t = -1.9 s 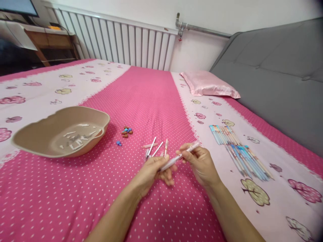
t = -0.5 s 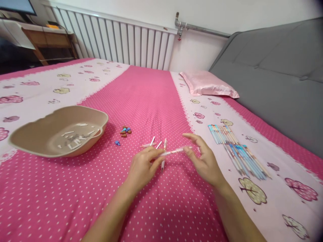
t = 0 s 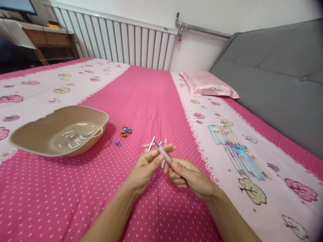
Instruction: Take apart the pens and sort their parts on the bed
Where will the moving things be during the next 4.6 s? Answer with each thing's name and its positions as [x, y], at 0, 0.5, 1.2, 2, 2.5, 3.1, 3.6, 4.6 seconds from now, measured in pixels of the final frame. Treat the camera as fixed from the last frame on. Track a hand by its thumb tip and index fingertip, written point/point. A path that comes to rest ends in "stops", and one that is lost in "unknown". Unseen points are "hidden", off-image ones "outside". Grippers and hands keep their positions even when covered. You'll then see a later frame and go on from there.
pale pink pen: [165, 154] [161, 153] [168, 149] [164, 154] [163, 156] [172, 155] [173, 155] [177, 149]
left hand: [165, 154]/[170, 144] [166, 152]/[163, 152] [154, 145]/[168, 139] [162, 150]/[159, 150] [159, 147]/[157, 158] [167, 157]/[168, 154] [174, 166]/[170, 155] [162, 152]/[162, 155]
right hand: [172, 161]/[167, 173] [165, 163]/[161, 163] [171, 156]/[169, 162] [171, 159]/[166, 156] [174, 158]/[168, 153] [180, 151]/[174, 149] [183, 151]/[175, 148] [178, 151]/[183, 133]

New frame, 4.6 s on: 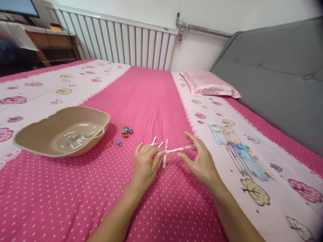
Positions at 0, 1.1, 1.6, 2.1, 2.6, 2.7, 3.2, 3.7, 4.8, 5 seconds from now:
pale pink pen: [179, 149] [169, 158] [163, 155] [141, 148] [148, 146] [149, 145] hidden hidden hidden hidden
pink patterned pen: [165, 155] [165, 155] [165, 155] [165, 155] [165, 155] [165, 155] [166, 153] [169, 146] [179, 155] [177, 156]
translucent pink pen barrel: hidden [208, 139] [215, 137] [160, 161] [161, 160] [161, 160] [161, 160] [161, 160] hidden hidden
white pen refill: hidden [176, 151] [193, 142] [150, 146] [155, 146] hidden hidden hidden hidden hidden
left hand: [163, 152]/[163, 156] [170, 158]/[171, 164] [165, 155]/[166, 156] [145, 147]/[143, 148] [150, 152]/[148, 141] [150, 153]/[148, 142] [154, 152]/[148, 144] [158, 150]/[156, 147] [173, 162]/[173, 165] [174, 160]/[178, 174]
right hand: [180, 152]/[185, 133] [200, 142]/[200, 141] [203, 136]/[203, 140] [167, 155]/[164, 146] [167, 159]/[163, 149] [165, 162]/[162, 154] [164, 164]/[164, 160] [167, 160]/[171, 152] [176, 153]/[175, 151] [178, 151]/[175, 145]

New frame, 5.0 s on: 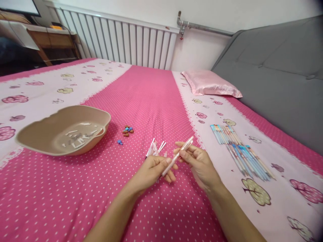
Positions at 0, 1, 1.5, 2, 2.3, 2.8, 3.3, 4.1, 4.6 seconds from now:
pink patterned pen: [178, 155] [179, 152] [179, 151] [180, 151] [180, 150] [180, 151] [169, 158] [166, 155] [155, 149]
patterned pen barrel: hidden hidden hidden hidden hidden hidden [196, 140] [187, 143] [202, 139]
white pen refill: hidden hidden hidden hidden hidden hidden [176, 152] [174, 149] [190, 148]
left hand: [174, 159]/[179, 173] [177, 165]/[169, 155] [166, 152]/[171, 170] [172, 159]/[169, 161] [168, 154]/[171, 171] [174, 162]/[169, 159] [169, 154]/[170, 168] [168, 153]/[166, 165] [159, 147]/[156, 157]
right hand: [179, 151]/[176, 144] [183, 146]/[185, 135] [185, 147]/[186, 135] [185, 146]/[186, 134] [185, 146]/[186, 134] [184, 147]/[186, 137] [193, 140]/[195, 132] [184, 146]/[185, 148] [197, 137]/[199, 144]

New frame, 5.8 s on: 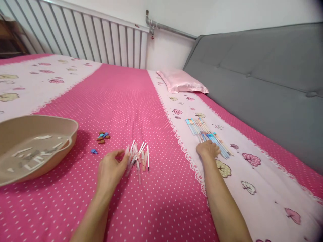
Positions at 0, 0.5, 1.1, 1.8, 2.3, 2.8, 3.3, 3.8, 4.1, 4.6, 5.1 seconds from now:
blue pen: hidden [200, 138] [155, 162] [156, 157] [161, 152] [161, 151] [160, 150] [161, 151] [160, 150] [161, 151] [163, 151]
bunch of pink pens: hidden hidden [148, 167] [145, 155] [144, 154] [144, 154] [143, 154] [143, 154] [143, 154] [140, 153] [140, 153]
blue pen topper: hidden [192, 136] [158, 147] [164, 144] [174, 136] [173, 135] [171, 135] [173, 136] [171, 135] [176, 136] [177, 138]
left hand: [128, 154]/[124, 152] [128, 151]/[123, 150] [164, 170]/[157, 157] [158, 165]/[155, 158] [155, 163]/[153, 168] [154, 163]/[154, 168] [154, 163]/[153, 168] [154, 164]/[153, 167] [154, 163]/[153, 168] [156, 168]/[150, 163] [153, 163]/[151, 171]
right hand: [202, 143]/[210, 143] [204, 139]/[206, 137] [149, 154]/[144, 164] [156, 151]/[158, 154] [167, 141]/[167, 143] [165, 142]/[162, 139] [164, 146]/[165, 137] [163, 145]/[165, 140] [165, 147]/[166, 135] [159, 149]/[162, 146] [161, 149]/[163, 147]

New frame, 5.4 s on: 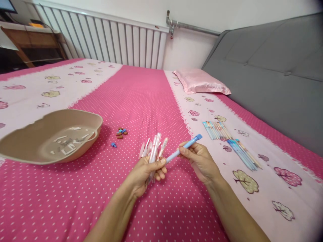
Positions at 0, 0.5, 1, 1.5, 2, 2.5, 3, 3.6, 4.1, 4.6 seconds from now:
blue pen: [181, 151] [183, 150] [183, 151] [176, 150] [152, 149] [160, 157] [154, 153] stops
bunch of pink pens: [155, 151] [163, 159] [158, 151] [145, 149] [117, 142] [131, 143] [134, 144] [130, 145] [133, 142] [129, 143]
blue pen topper: [199, 137] [200, 142] [203, 142] [194, 147] [174, 161] [179, 175] hidden hidden hidden [175, 163]
left hand: [168, 161]/[166, 166] [169, 162]/[169, 161] [170, 159]/[168, 160] [164, 153]/[163, 148] [135, 140]/[135, 137] [148, 143]/[150, 142] [154, 146]/[154, 149] [153, 146]/[147, 152] [152, 147]/[152, 143] [149, 144]/[148, 144]
right hand: [180, 148]/[181, 145] [182, 140]/[188, 157] [181, 142]/[191, 155] [181, 140]/[184, 158] [175, 144]/[164, 158] [166, 158]/[163, 171] [162, 163]/[164, 175] [163, 161]/[160, 166] [162, 161]/[159, 171] [161, 160]/[159, 164]

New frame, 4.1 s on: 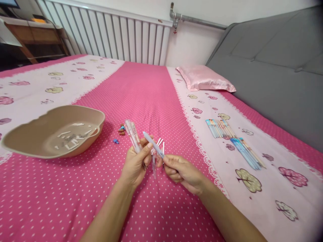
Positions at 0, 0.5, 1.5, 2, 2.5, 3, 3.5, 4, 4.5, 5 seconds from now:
blue pen: [156, 148] [155, 148] [151, 148] [149, 146] [159, 151] [155, 150] [151, 145] [149, 143] [137, 135] [147, 143]
bunch of pink pens: [134, 138] [131, 140] [129, 138] [125, 141] [139, 139] [134, 140] [126, 138] [123, 138] [114, 138] [141, 141]
blue pen topper: hidden [177, 160] hidden hidden [167, 151] stops
left hand: [154, 144]/[153, 139] [150, 141]/[150, 141] [150, 140]/[148, 140] [145, 139]/[142, 142] [157, 145]/[158, 139] [156, 144]/[151, 148] [146, 139]/[143, 137] [143, 137]/[138, 140] [139, 137]/[132, 133] [158, 149]/[153, 142]
right hand: [163, 158]/[160, 168] [162, 157]/[160, 161] [164, 158]/[160, 167] [161, 160]/[162, 148] [167, 157]/[167, 168] [164, 161]/[164, 166] [169, 151]/[170, 164] [172, 148]/[173, 162] [178, 145]/[181, 159] [175, 148]/[174, 150]

